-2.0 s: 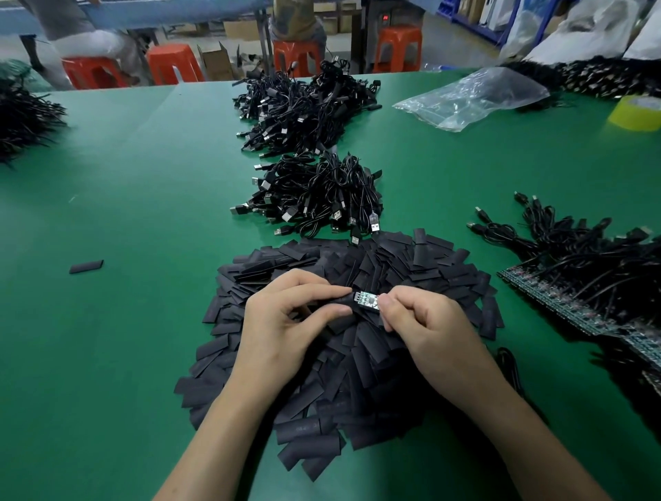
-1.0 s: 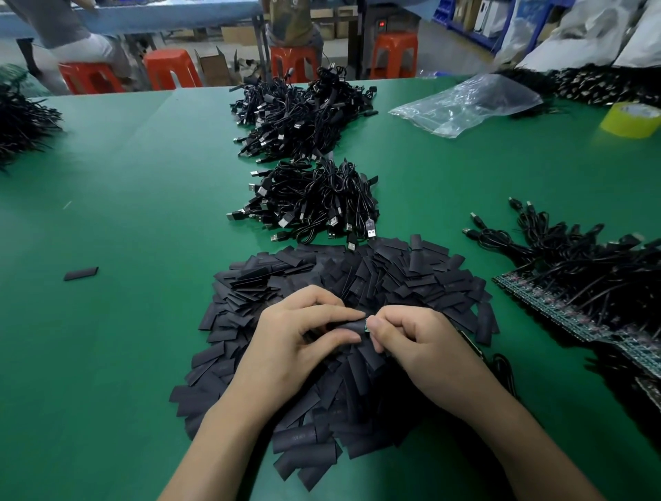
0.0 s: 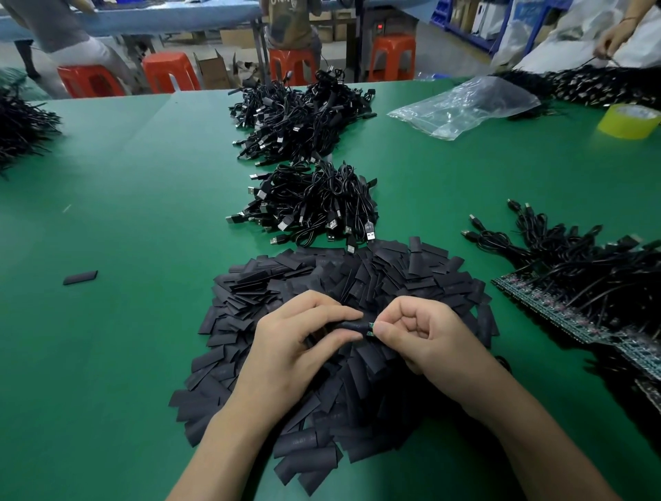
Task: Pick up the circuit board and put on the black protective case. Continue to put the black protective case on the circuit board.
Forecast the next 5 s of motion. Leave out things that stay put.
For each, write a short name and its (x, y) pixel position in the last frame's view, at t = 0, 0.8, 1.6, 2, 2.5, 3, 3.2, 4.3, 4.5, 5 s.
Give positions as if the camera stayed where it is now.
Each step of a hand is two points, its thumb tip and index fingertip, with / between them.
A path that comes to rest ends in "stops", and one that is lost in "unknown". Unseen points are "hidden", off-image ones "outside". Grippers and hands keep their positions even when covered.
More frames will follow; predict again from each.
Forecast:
small circuit board with black USB cable: (370, 329) (369, 331) (372, 333) (365, 323) (365, 324) (361, 318) (361, 318) hidden hidden hidden
black protective sleeve: (354, 325) (354, 330) (356, 333) (343, 324) (348, 319) (351, 303) (350, 302) (323, 157) stops
small circuit board with black USB cable: (473, 349) (473, 349) (473, 349) (473, 349) (473, 349) (473, 349) (473, 349) (473, 349) (470, 347) (475, 289)
left hand: (355, 329)/(358, 311) (356, 334)/(357, 316) (364, 339)/(364, 322) (354, 329)/(353, 311) (357, 327)/(353, 301) (354, 318)/(340, 282) (347, 312)/(341, 278) (343, 305)/(348, 280) (341, 309)/(347, 291) (361, 333)/(367, 311)
right hand: (374, 328)/(375, 336) (372, 330)/(376, 342) (369, 331)/(372, 343) (369, 322)/(371, 332) (369, 324)/(365, 334) (370, 320)/(366, 334) (369, 321)/(365, 335) (432, 297)/(473, 313) (453, 349)/(484, 355) (459, 287)/(476, 310)

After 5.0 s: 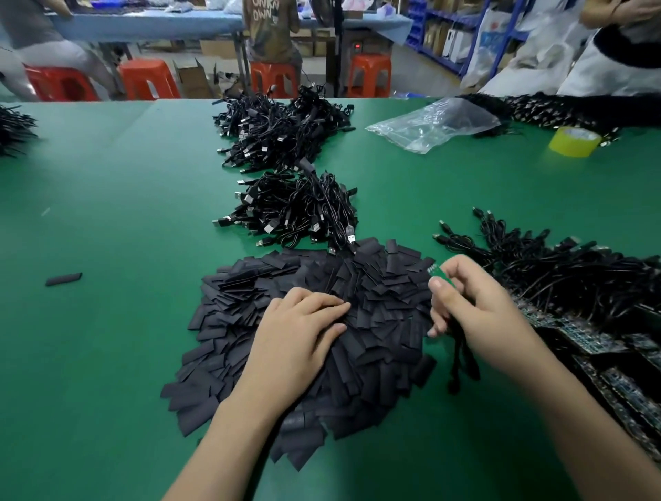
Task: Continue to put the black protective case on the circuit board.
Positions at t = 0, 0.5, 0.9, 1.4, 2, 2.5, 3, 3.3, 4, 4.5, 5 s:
small circuit board with black USB cable: (439, 275) (376, 285) (378, 288) (383, 300) (362, 305) (359, 319) (361, 329) (361, 333) (363, 334) (368, 322) (366, 320)
black protective sleeve: hidden hidden (324, 301) (346, 314) (337, 308) (347, 316) (347, 328) (346, 332) (350, 337) (347, 324) (352, 324)
left hand: (344, 324)/(349, 304) (348, 322)/(347, 314) (317, 303)/(317, 283) (343, 317)/(343, 298) (332, 314)/(331, 300) (338, 313)/(340, 304) (341, 323)/(346, 315) (344, 331)/(345, 321) (350, 340)/(354, 324) (346, 328)/(347, 311) (354, 329)/(358, 310)
right hand: (428, 279)/(442, 297) (376, 288)/(382, 316) (371, 294)/(372, 313) (359, 311)/(366, 324) (363, 311)/(359, 332) (359, 327)/(363, 351) (360, 336)/(363, 357) (359, 342)/(362, 360) (362, 344)/(372, 366) (373, 325)/(376, 321) (366, 323)/(372, 328)

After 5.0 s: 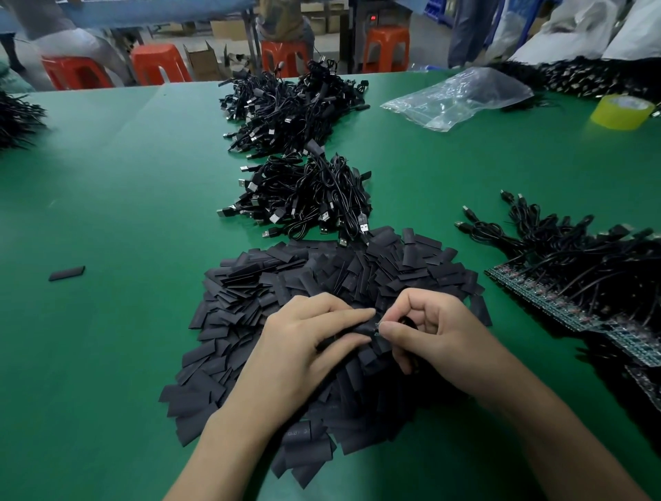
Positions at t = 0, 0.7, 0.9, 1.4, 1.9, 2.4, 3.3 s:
small circuit board with black USB cable: (378, 326) (376, 325) (369, 315) (372, 319) (377, 310) (378, 304) (334, 157)
black protective sleeve: (362, 327) (362, 327) (349, 316) (353, 321) (354, 310) (354, 295) (317, 146)
left hand: (365, 333)/(369, 310) (364, 329)/(370, 310) (356, 319)/(358, 300) (362, 327)/(363, 302) (350, 317)/(352, 295) (340, 303)/(330, 276) (341, 301)/(340, 273)
right hand: (379, 325)/(386, 332) (377, 324)/(379, 330) (377, 321)/(380, 311) (371, 325)/(374, 320) (378, 318)/(378, 313) (373, 313)/(377, 304) (335, 154)/(341, 171)

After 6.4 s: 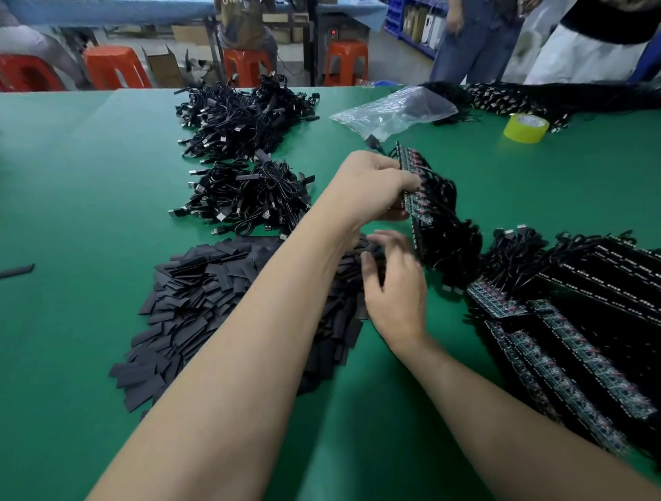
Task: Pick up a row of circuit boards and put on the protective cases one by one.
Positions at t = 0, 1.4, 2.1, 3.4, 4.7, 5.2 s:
row of circuit boards with cables: (412, 201) (300, 238) (285, 292) (310, 289) (337, 262) (348, 257)
small circuit board with black USB cable: hidden hidden hidden (227, 286) (141, 252) (102, 241)
left hand: (415, 188)/(407, 185) (296, 204)/(300, 218) (262, 288)/(274, 285) (244, 284)/(239, 282) (140, 250)/(162, 237) (103, 236)/(121, 226)
right hand: (365, 253)/(368, 240) (474, 132)/(388, 173) (293, 286)/(298, 283) (285, 290)/(295, 296) (332, 240)/(338, 241) (342, 229)/(346, 227)

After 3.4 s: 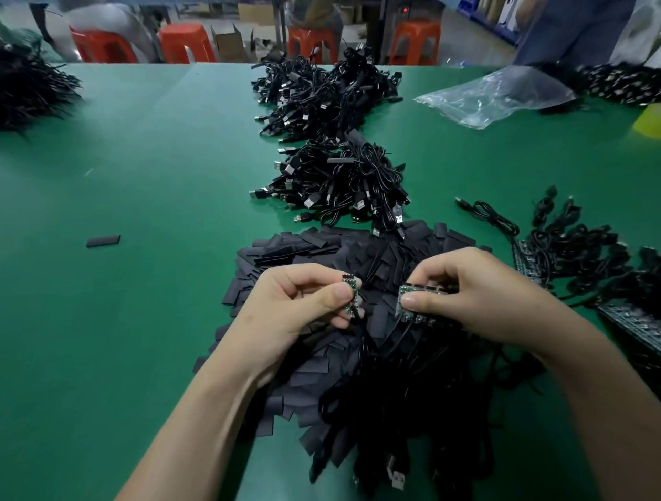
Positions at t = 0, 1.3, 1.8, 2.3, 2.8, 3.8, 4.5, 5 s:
row of circuit boards with cables: (429, 304) (526, 288) (540, 282) (518, 287) (535, 285) hidden (547, 327) (547, 327)
small circuit board with black USB cable: (351, 295) (270, 246) (230, 228) (357, 269) (334, 347) outside (391, 231) (336, 253)
left hand: (365, 294)/(358, 290) (273, 244)/(284, 228) (232, 222)/(246, 210) (349, 248)/(400, 282) (403, 329)/(412, 307) (373, 421)/(361, 417) (355, 271)/(370, 264) (336, 250)/(348, 251)
right hand: (397, 302)/(410, 310) (550, 260)/(523, 256) (568, 246)/(529, 238) (529, 250)/(500, 245) (527, 231)/(523, 233) (434, 285)/(428, 289) (395, 250)/(384, 285) (364, 287)/(377, 324)

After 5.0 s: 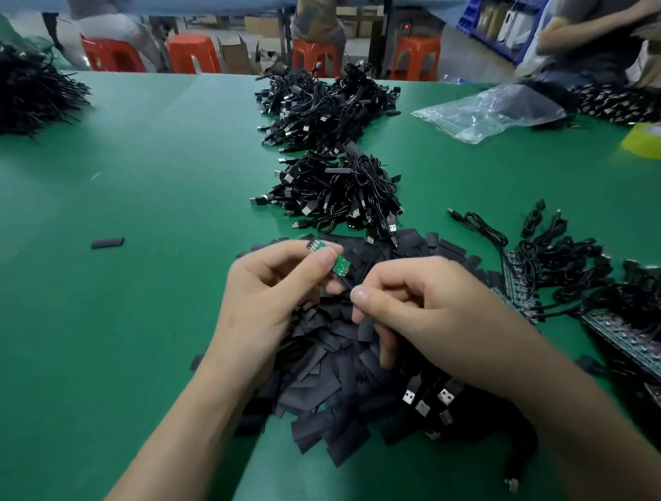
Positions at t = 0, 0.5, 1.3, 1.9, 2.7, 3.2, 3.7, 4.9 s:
small circuit board with black USB cable: (329, 258) (432, 176) (372, 242) (385, 232) (392, 232) (399, 229) (400, 229) (399, 235)
black protective sleeve: hidden hidden (343, 246) (362, 247) (358, 229) (362, 229) stops
left hand: (328, 255)/(340, 256) (342, 266)/(347, 259) (347, 265)/(335, 261) (371, 257)/(374, 242) (372, 234)/(372, 214) (372, 232)/(372, 212) (372, 229)/(372, 210) (377, 235)/(377, 211)
right hand: (354, 290)/(365, 325) (454, 191)/(439, 208) (381, 246)/(387, 263) (378, 236)/(380, 260) (401, 218)/(405, 257) (408, 213)/(411, 251) (412, 214)/(411, 251) (410, 217)/(419, 254)

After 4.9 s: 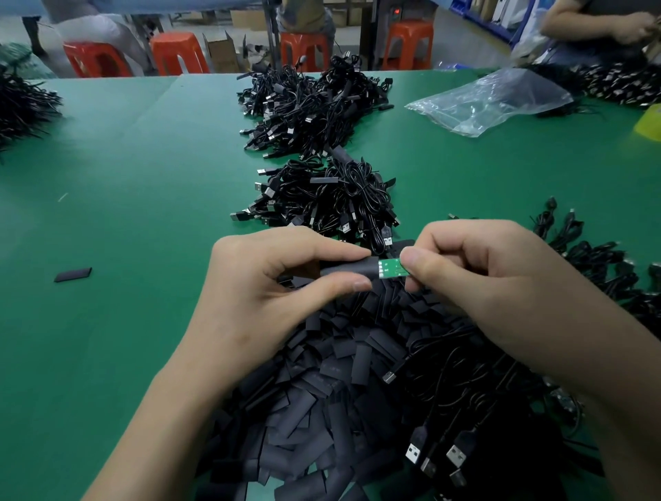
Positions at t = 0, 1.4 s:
right hand: (403, 255)/(417, 298) (396, 263)/(399, 295)

